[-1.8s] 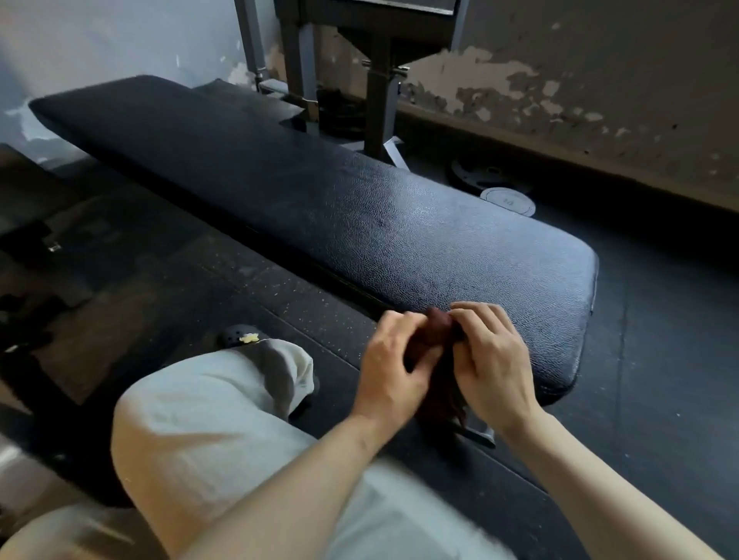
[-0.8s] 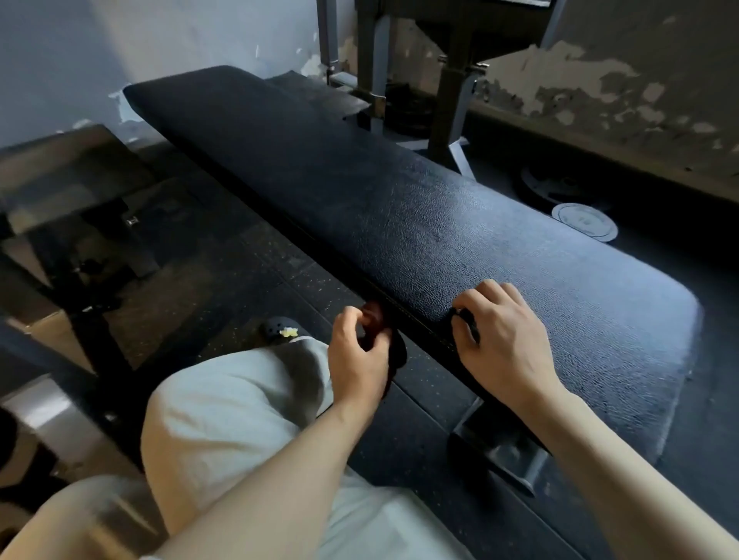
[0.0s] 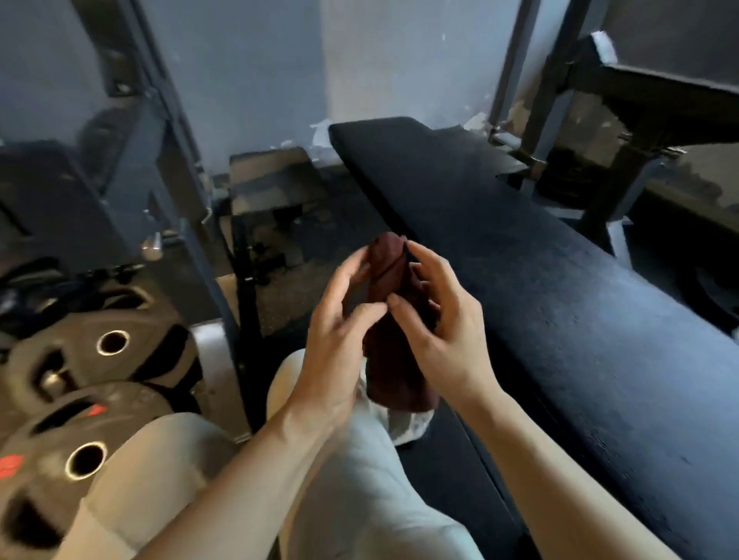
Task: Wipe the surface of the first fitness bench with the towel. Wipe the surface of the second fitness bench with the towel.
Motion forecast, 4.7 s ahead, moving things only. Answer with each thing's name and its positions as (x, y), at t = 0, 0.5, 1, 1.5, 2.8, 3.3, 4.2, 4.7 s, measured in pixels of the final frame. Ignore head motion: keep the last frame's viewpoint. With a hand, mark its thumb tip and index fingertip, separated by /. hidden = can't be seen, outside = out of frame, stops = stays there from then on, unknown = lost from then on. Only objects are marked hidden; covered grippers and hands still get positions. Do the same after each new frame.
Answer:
dark red towel: (396, 329) outside outside outside outside outside outside outside
left hand: (388, 303)/(387, 247) outside unknown
right hand: (393, 299)/(401, 245) outside outside outside outside outside outside outside

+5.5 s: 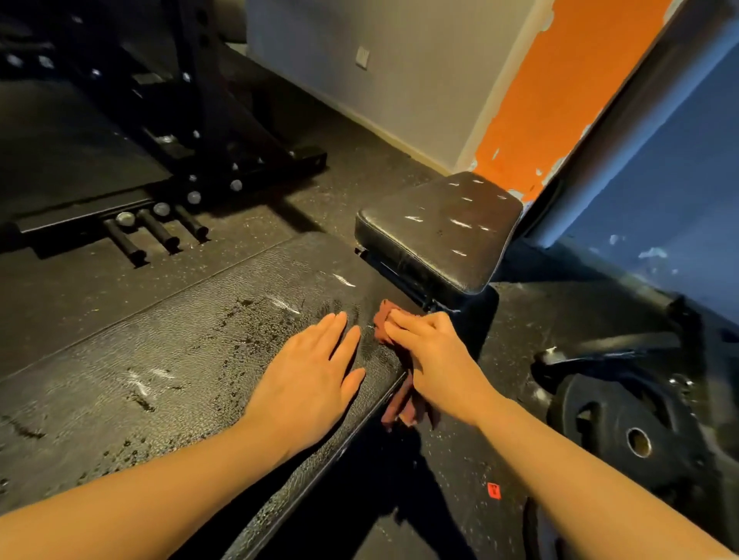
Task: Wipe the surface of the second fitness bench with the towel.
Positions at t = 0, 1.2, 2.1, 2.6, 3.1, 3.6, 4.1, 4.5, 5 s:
dark red towel: (398, 352) (377, 336) (374, 310) (346, 277) (329, 254) (303, 256) (319, 255) (299, 249) (314, 243)
left hand: (358, 368)/(343, 338) (363, 367)/(350, 341) (338, 330)/(335, 308) (317, 324)/(303, 269) (317, 323)/(308, 264) (318, 323)/(311, 263) (319, 319)/(313, 260) (318, 320)/(313, 261) (301, 329)/(293, 275)
right hand: (405, 353)/(387, 324) (387, 356)/(364, 304) (360, 290)/(366, 251) (342, 273)/(343, 244) (324, 262)/(321, 233) (308, 271)/(296, 242) (327, 264)/(314, 239) (314, 259)/(294, 235) (327, 261)/(302, 231)

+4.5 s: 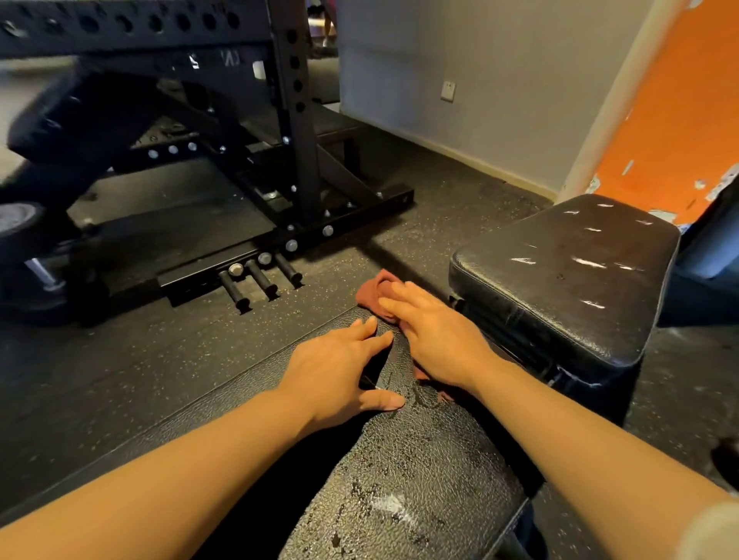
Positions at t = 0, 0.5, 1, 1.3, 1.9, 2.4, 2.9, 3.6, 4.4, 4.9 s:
dark red towel: (386, 305) (402, 297) (405, 301) (360, 319) (391, 311) (362, 340) (353, 352) (312, 336) (325, 348) (380, 362)
left hand: (409, 399)/(402, 321) (389, 415)/(379, 340) (354, 475)/(357, 350) (356, 474)/(357, 347) (356, 469)/(360, 345) (358, 470)/(359, 348) (338, 467)/(330, 360) (326, 465)/(317, 353) (325, 459)/(317, 353) (325, 456)/(323, 372)
right hand: (403, 317)/(380, 289) (418, 319)/(389, 283) (420, 327)/(396, 285) (392, 352)/(352, 309) (399, 346)/(373, 301) (387, 384)/(350, 331) (394, 389)/(351, 337) (343, 370)/(300, 338) (367, 395)/(317, 348) (423, 409)/(371, 357)

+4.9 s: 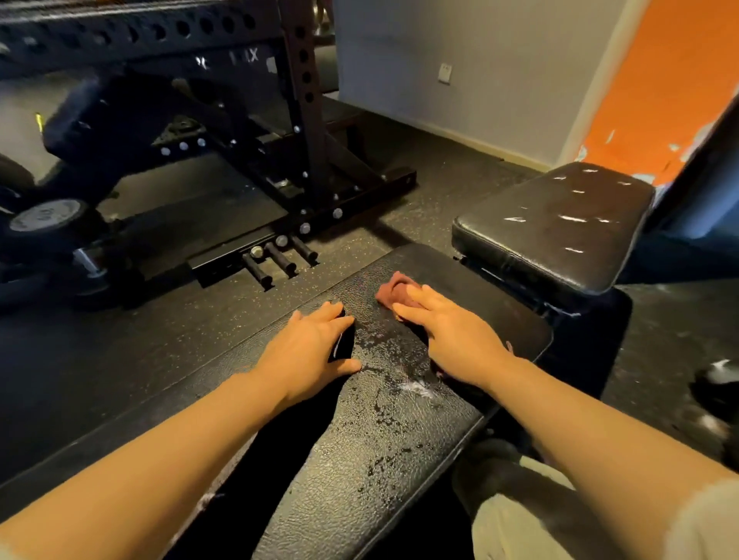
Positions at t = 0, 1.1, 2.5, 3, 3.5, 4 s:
dark red towel: (401, 298) (454, 379) (439, 358) (416, 399) (447, 357) (402, 363)
left hand: (364, 363)/(356, 307) (419, 454)/(420, 399) (417, 473)/(424, 391) (382, 504)/(379, 439) (394, 481)/(399, 415) (393, 488)/(393, 421)
right hand: (436, 331)/(393, 294) (494, 418)/(445, 374) (453, 391)/(432, 368) (432, 418)/(406, 383) (453, 374)/(431, 343) (411, 389)/(391, 365)

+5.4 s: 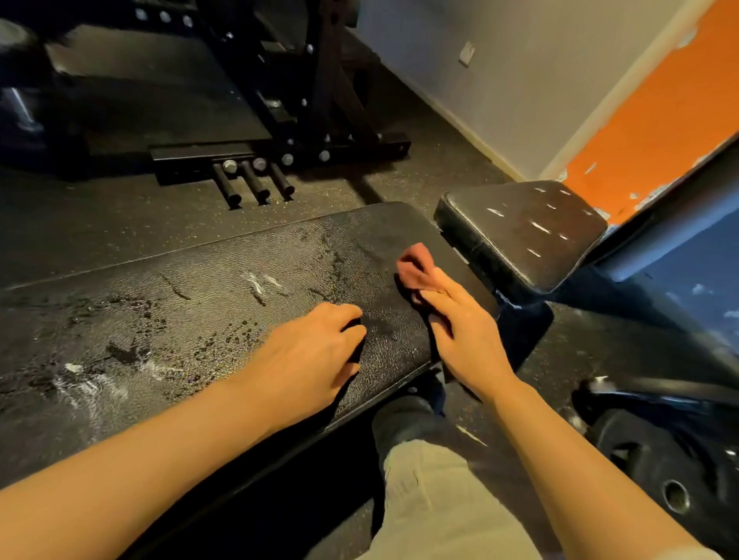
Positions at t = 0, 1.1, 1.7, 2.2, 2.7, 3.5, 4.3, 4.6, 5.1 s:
dark red towel: (418, 272) (317, 249) (347, 207) (291, 207) (263, 217) (233, 234) (224, 263) (270, 251) (267, 318)
left hand: (362, 360)/(367, 323) (291, 315)/(278, 270) (285, 323)/(280, 247) (285, 323)/(281, 248) (288, 323)/(281, 248) (249, 347)/(242, 277) (255, 350)/(245, 282) (252, 351)/(245, 283) (253, 387)/(252, 360)
right hand: (432, 318)/(413, 291) (305, 294)/(310, 261) (336, 236)/(339, 216) (295, 242)/(284, 219) (273, 249)/(261, 230) (246, 280)/(224, 251) (253, 311)/(221, 264) (287, 297)/(265, 270) (291, 358)/(256, 327)

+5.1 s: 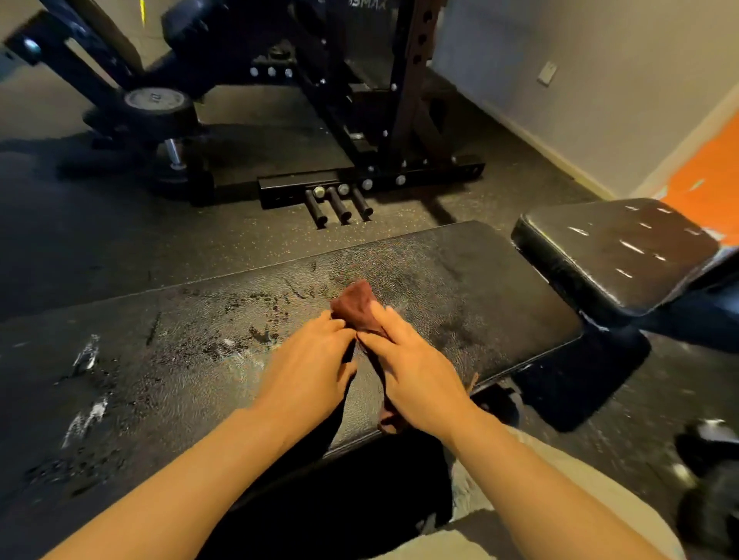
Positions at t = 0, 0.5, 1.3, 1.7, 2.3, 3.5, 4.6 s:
dark red towel: (364, 318) (429, 337) (451, 362) (461, 365) (354, 397) (374, 361) (308, 315)
left hand: (351, 374)/(351, 352) (373, 430)/(375, 387) (382, 435)/(388, 397) (396, 435)/(399, 398) (326, 433)/(328, 391) (286, 372)/(289, 298) (289, 375)/(291, 293)
right hand: (383, 353)/(355, 325) (462, 383)/(426, 352) (483, 453)/(453, 398) (445, 374)/(460, 322) (395, 448)/(350, 396) (379, 347)/(347, 311) (303, 292)/(284, 257)

